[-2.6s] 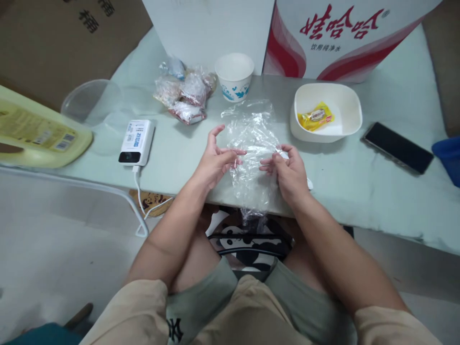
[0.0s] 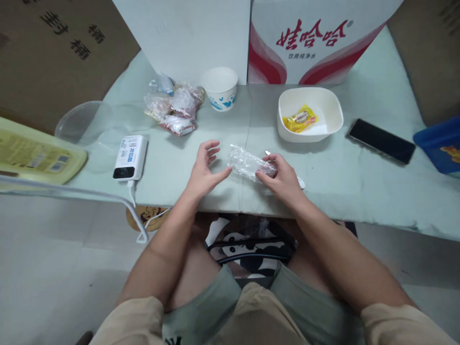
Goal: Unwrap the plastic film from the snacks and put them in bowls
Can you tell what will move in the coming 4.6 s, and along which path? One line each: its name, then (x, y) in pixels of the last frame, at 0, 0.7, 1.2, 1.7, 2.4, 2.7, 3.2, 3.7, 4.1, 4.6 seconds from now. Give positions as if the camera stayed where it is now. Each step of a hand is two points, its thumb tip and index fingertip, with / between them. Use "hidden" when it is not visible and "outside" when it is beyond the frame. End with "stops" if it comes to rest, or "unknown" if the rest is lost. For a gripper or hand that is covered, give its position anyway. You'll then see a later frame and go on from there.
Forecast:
clear plastic film: (249, 163) (244, 164) (207, 82) hidden hidden hidden hidden hidden hidden hidden
brown snack packet: (178, 125) (178, 125) (178, 125) (178, 125) (178, 125) (179, 129) (263, 142) (254, 158) (269, 159) (235, 141)
clear plastic film: (178, 124) (178, 124) (178, 124) (178, 124) (178, 124) (179, 127) (265, 140) (254, 157) (267, 160) (232, 141)
white utility knife: (280, 171) (280, 171) (280, 171) (280, 171) (280, 171) (280, 171) (280, 171) (280, 171) (280, 165) (279, 157)
left hand: (232, 168)/(220, 150) (240, 170)/(246, 164) (215, 147)/(216, 148) (215, 150)/(216, 150) (225, 167)/(221, 172) (231, 174)/(226, 178) (233, 166)/(228, 170) (256, 157)/(250, 134) (278, 161)/(268, 143) (236, 139)/(227, 133)
right hand: (257, 173)/(261, 164) (246, 171)/(255, 165) (219, 86)/(215, 84) (216, 116)/(218, 103) (178, 134)/(169, 120) (176, 145)/(175, 153) (267, 139)/(267, 138) (277, 166)/(278, 150) (284, 158)/(283, 153) (282, 165)/(279, 164)

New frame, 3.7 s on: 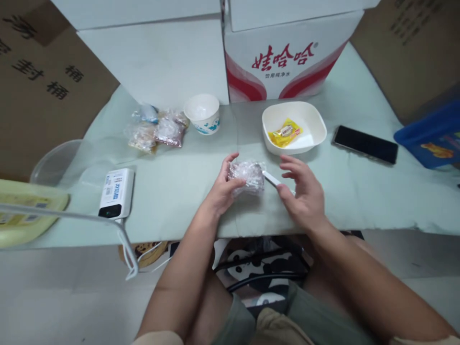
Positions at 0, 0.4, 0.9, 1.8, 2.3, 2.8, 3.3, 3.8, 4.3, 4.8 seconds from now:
brown snack packet: (247, 177) (262, 178) (226, 164) (244, 195) (249, 192) (247, 178) (227, 184) (224, 187) (222, 188) (228, 188)
clear plastic film: (247, 175) (261, 178) (223, 162) (242, 192) (250, 191) (244, 175) (219, 179) (220, 188) (221, 191) (198, 198)
white utility knife: (277, 183) (274, 179) (270, 173) (269, 176) (266, 185) stops
left hand: (249, 182)/(240, 155) (272, 183)/(259, 162) (226, 165)/(216, 158) (239, 176)/(237, 165) (233, 167)/(229, 162) (211, 169)/(199, 166) (173, 179)/(159, 177) (187, 211)/(180, 200) (210, 191)/(206, 195) (149, 194)/(170, 194)
right hand: (271, 189)/(270, 173) (277, 178)/(275, 171) (276, 182)/(273, 181) (272, 189)/(262, 172) (271, 189)/(272, 185) (282, 176)/(284, 169) (278, 183)/(271, 182) (266, 191)/(253, 190) (226, 197)/(225, 177) (221, 200)/(219, 180)

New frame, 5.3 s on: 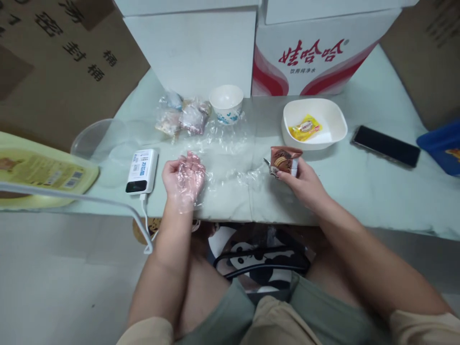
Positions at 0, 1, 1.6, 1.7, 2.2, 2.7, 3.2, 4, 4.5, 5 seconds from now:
brown snack packet: (285, 162) hidden hidden hidden hidden (329, 129) stops
clear plastic film: (217, 165) (225, 171) (224, 173) (224, 173) (225, 173) (230, 179) (228, 182) (237, 180) (242, 182) (254, 199)
left hand: (182, 162)/(179, 161) (191, 157)/(187, 158) (192, 156)/(187, 159) (192, 156)/(187, 159) (191, 156)/(186, 159) (194, 155)/(194, 163) (203, 169)/(195, 165) (204, 165)/(194, 157) (213, 176)/(205, 158) (217, 188)/(211, 188)

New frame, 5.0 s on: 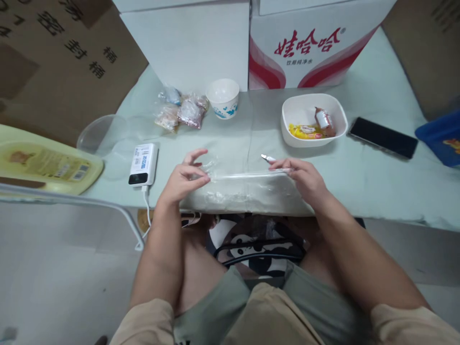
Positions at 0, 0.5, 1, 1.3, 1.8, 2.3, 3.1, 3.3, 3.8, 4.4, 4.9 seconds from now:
clear plastic film: (246, 189) (242, 189) (236, 194) (248, 173) (249, 193) (268, 255) (269, 265) (269, 254) (265, 252) (271, 259) (311, 245)
left hand: (211, 179)/(206, 179) (211, 164)/(204, 166) (231, 167)/(227, 166) (200, 141)/(221, 150) (241, 183)/(246, 173) (257, 255)/(254, 234) (258, 245)/(255, 245) (263, 258)/(257, 232) (259, 250)/(256, 240) (251, 248)/(252, 247) (287, 241)/(282, 226)
right hand: (280, 172)/(284, 176) (275, 180)/(275, 170) (251, 192)/(246, 182) (257, 161)/(259, 166) (253, 182)/(253, 180) (289, 258)/(287, 227) (299, 247)/(289, 239) (283, 249)/(283, 225) (280, 251)/(282, 239) (303, 249)/(298, 244) (310, 248)/(316, 245)

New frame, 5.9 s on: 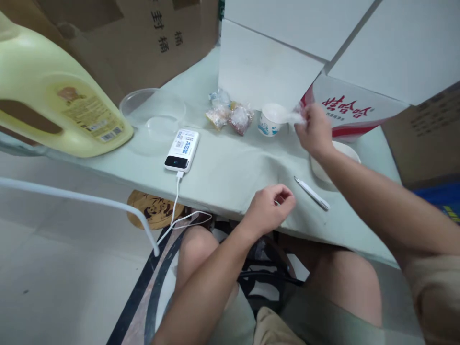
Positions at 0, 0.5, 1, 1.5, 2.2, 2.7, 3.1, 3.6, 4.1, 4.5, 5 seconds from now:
clear plastic film: (289, 117) (275, 117) hidden hidden hidden hidden hidden hidden hidden hidden hidden
brown snack packet: (239, 120) (239, 120) (239, 120) (247, 132) (292, 191) (291, 190) (281, 187) (281, 182) (292, 182) (282, 178) (293, 193)
clear plastic film: (239, 118) (239, 118) (239, 118) (247, 130) (289, 190) (287, 190) (276, 186) (275, 181) (285, 181) (274, 175) (285, 190)
white utility knife: (312, 194) (312, 194) (312, 194) (312, 194) (312, 194) (312, 194) (312, 194) (315, 184) (301, 191) (306, 188) (313, 183)
left hand: (293, 198)/(292, 203) (289, 196)/(288, 201) (290, 198)/(289, 204) (284, 192)/(283, 198) (299, 194)/(288, 182) (295, 191)/(286, 179) (286, 187)/(274, 176) (289, 190)/(275, 168) (299, 189)/(289, 172) (284, 180)/(273, 169) (295, 198)/(290, 191)
right hand: (298, 128)/(298, 120) (270, 130)/(279, 130) (269, 128)/(258, 114) (252, 156)/(244, 139) (366, 199)/(360, 190) (374, 195)/(367, 185) (351, 198)/(342, 190) (320, 192)/(313, 191) (315, 201)/(300, 196) (318, 196)/(307, 191) (310, 199)/(305, 190)

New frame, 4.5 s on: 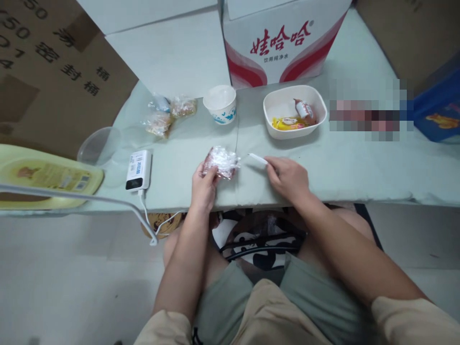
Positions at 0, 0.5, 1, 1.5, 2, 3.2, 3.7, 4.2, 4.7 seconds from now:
brown snack packet: (222, 163) (236, 174) (233, 176) (241, 168) (247, 171) (291, 90) (313, 106) (304, 110) (304, 110)
clear plastic film: (223, 161) (236, 172) (228, 173) (240, 169) (234, 173) (209, 159) (207, 162) (208, 173) (242, 175)
white utility knife: (260, 160) (268, 151) stops
left hand: (220, 165)/(214, 157) (240, 178)/(236, 172) (210, 161)/(208, 166) (210, 155)/(202, 158) (234, 166)/(233, 171) (178, 154)/(181, 163) (175, 153)/(180, 163) (168, 154)/(180, 165) (213, 160)/(209, 167)
right hand: (267, 165)/(262, 163) (258, 173)/(252, 165) (253, 178)/(251, 176) (259, 191)/(255, 199) (249, 197)/(238, 198) (284, 88)/(295, 94) (291, 85)/(309, 80) (264, 121)/(264, 117) (288, 149)/(285, 151)

